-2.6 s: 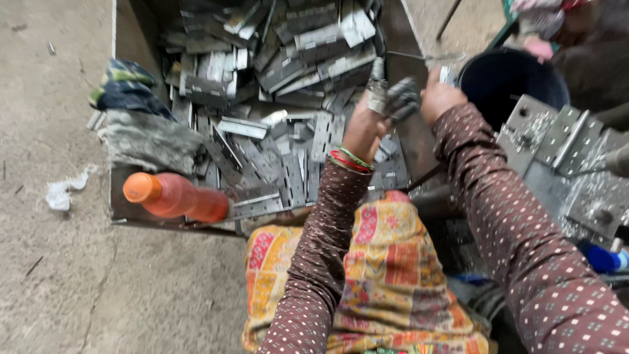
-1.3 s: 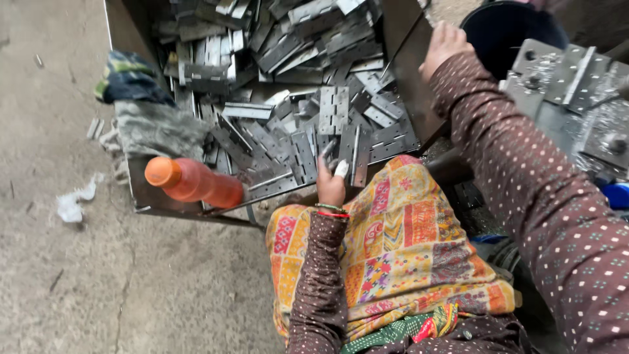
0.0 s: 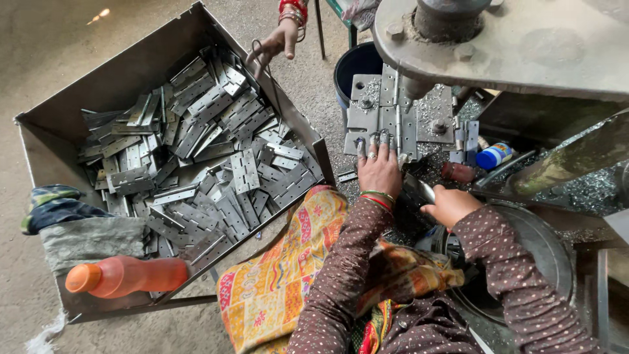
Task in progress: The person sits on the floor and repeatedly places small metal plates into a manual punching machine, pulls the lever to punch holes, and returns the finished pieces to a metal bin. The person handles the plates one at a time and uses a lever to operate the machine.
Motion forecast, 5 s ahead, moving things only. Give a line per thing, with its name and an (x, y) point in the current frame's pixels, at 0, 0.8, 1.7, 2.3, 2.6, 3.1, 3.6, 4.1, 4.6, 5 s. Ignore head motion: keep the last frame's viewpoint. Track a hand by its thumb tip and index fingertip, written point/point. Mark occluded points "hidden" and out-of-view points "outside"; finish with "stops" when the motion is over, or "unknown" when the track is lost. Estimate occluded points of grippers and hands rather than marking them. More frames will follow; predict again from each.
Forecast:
steel hinge plate: (397, 133) (395, 133) (398, 107) (396, 96) (397, 96) (400, 158) (368, 138) (397, 143) (398, 131) (398, 130)
metal machine lever handle: (423, 192) (422, 207) (424, 203) (423, 202) (419, 214) (426, 204) (422, 201) (423, 200) (423, 210) (424, 199)
left hand: (394, 162)/(390, 146) (390, 162)/(387, 155) (393, 140)/(392, 131) (390, 126)/(390, 119) (388, 121)/(389, 117) (394, 178)/(394, 166) (406, 137)/(398, 128) (408, 164)/(390, 153) (399, 154)/(391, 140) (395, 150)/(391, 139)
right hand: (423, 208)/(441, 202) (420, 228)/(438, 217) (419, 224)/(438, 215) (419, 223)/(438, 213) (415, 229)/(430, 223) (434, 203)/(444, 190) (434, 203)/(444, 192) (435, 204)/(443, 195) (416, 221)/(432, 218) (418, 220)/(441, 210)

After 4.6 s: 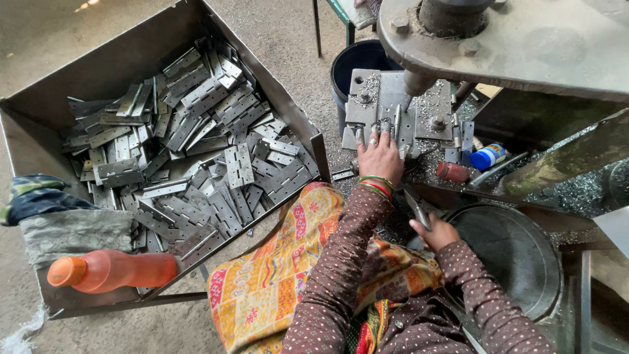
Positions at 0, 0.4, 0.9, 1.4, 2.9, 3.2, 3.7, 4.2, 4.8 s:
steel hinge plate: (396, 128) (396, 128) (394, 125) (393, 113) (394, 89) stops
steel hinge plate: (287, 181) (287, 181) (287, 181) (287, 181) (287, 181) (287, 181) (298, 174) (291, 157) (393, 142)
metal machine lever handle: (417, 209) (418, 198) (414, 210) (414, 211) (423, 209) (435, 199) (437, 203) (423, 205) (417, 204)
left hand: (395, 152)/(388, 138) (391, 148)/(387, 137) (388, 150)/(385, 143) (390, 143)/(385, 136) (396, 138)/(396, 129) (315, 166)/(299, 153) (293, 174)/(292, 160) (289, 169)/(289, 156) (404, 166)/(384, 148)
right hand: (410, 220)/(425, 217) (412, 219)/(434, 209) (405, 225)/(426, 206) (406, 226)/(422, 212) (414, 225)/(432, 215) (430, 220)/(447, 217) (432, 224)/(446, 221) (420, 223)/(436, 219) (413, 223)/(431, 216)

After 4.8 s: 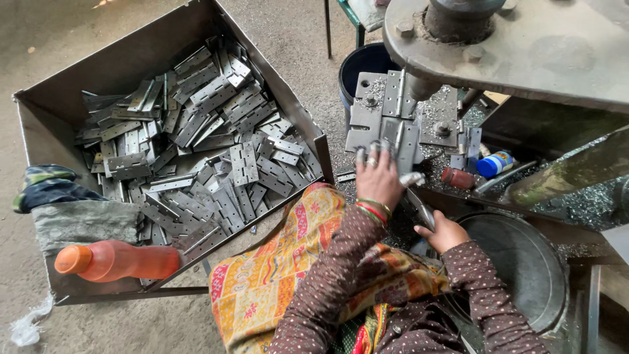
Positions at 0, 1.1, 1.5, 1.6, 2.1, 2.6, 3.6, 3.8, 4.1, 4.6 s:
steel hinge plate: (400, 94) (400, 77) hidden hidden hidden hidden hidden hidden hidden hidden
steel hinge plate: (398, 146) (402, 117) (401, 120) (402, 111) (405, 106) (404, 93) (390, 129) (381, 115) (376, 129) (391, 133)
left hand: (408, 170)/(389, 151) (398, 141)/(395, 130) (397, 146)/(395, 140) (400, 142)/(397, 137) (395, 139)/(396, 133) (394, 125)/(393, 122) (386, 135)/(378, 127) (397, 125)/(390, 125) (387, 148)/(372, 133) (391, 158)/(385, 142)
right hand: (416, 228)/(435, 221) (417, 226)/(436, 219) (414, 227)/(435, 215) (416, 227)/(438, 217) (412, 229)/(432, 219) (408, 233)/(426, 221) (438, 204)/(452, 193) (438, 206)/(451, 194) (437, 208)/(448, 197) (440, 209)/(449, 200)

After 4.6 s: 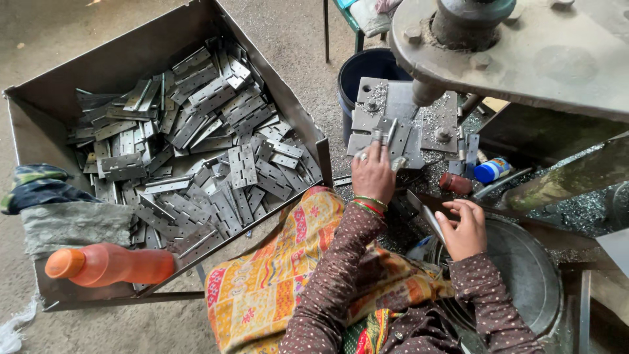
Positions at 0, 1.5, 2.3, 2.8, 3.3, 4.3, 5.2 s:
steel hinge plate: (390, 138) (400, 136) (400, 123) (405, 110) (403, 101) stops
steel hinge plate: (243, 166) (243, 166) (243, 166) (243, 166) (243, 166) (242, 164) (308, 135)
metal machine lever handle: (427, 214) (416, 224) (416, 222) (417, 222) (423, 212) (449, 202) (433, 207)
left hand: (390, 163)/(384, 147) (394, 162)/(391, 151) (394, 153)/(391, 145) (398, 142)/(396, 136) (396, 134)/(395, 129) (261, 170)/(248, 161) (292, 156)/(300, 151)
right hand: (438, 215)/(447, 206) (410, 237)/(426, 229) (409, 238)/(427, 226) (412, 235)/(430, 222) (414, 230)/(435, 225) (436, 220)/(447, 220) (427, 224)/(443, 225)

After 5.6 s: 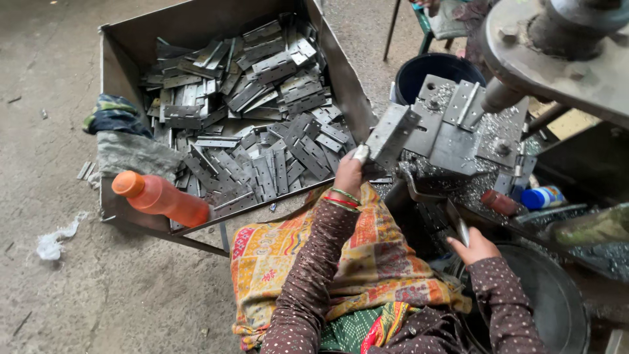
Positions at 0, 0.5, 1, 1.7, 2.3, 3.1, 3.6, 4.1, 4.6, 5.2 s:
steel hinge plate: (390, 134) (450, 159) (455, 142) (454, 142) (455, 129) (461, 113) (465, 107) (451, 171) (424, 142) (454, 145)
metal machine lever handle: (458, 222) (454, 221) (458, 219) (449, 233) (448, 231) (455, 222) (448, 232) (454, 223) stops
left hand: (367, 148)/(374, 143) (433, 196)/(422, 176) (446, 168)/(443, 163) (441, 169)/(439, 162) (442, 160)/(440, 152) (444, 146)/(445, 146) (448, 136)/(445, 136) (442, 187)/(444, 179) (447, 154)/(447, 142) (454, 166)/(444, 149)
right hand: (446, 237)/(467, 238) (442, 240)/(467, 238) (450, 239)/(473, 234) (439, 245)/(461, 238) (437, 244)/(458, 236) (441, 238)/(465, 236) (435, 245)/(457, 239) (453, 234)/(472, 222) stops

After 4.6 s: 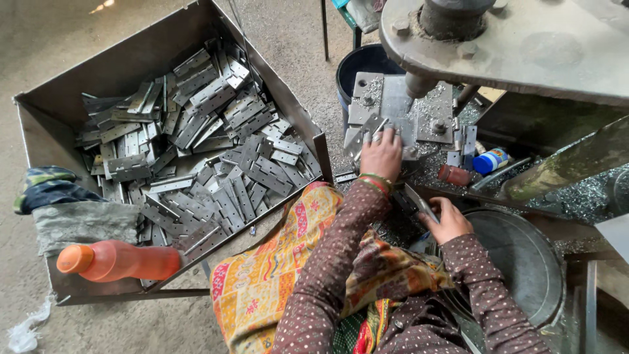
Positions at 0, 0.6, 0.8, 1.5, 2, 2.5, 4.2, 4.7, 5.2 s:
steel hinge plate: (371, 136) (401, 132) (399, 129) (399, 117) (402, 108) (404, 103) hidden hidden hidden
left hand: (398, 141)/(394, 130) (407, 151)/(394, 136) (401, 148)/(392, 134) (395, 140)/(392, 131) (396, 137)/(395, 129) (396, 137)/(394, 128) (301, 167)/(294, 151) (283, 165)/(284, 159) (292, 159)/(292, 148)
right hand: (421, 216)/(436, 202) (421, 217)/(437, 200) (414, 223)/(431, 207) (410, 226)/(424, 216) (415, 221)/(437, 212) (415, 222)/(437, 210) unknown

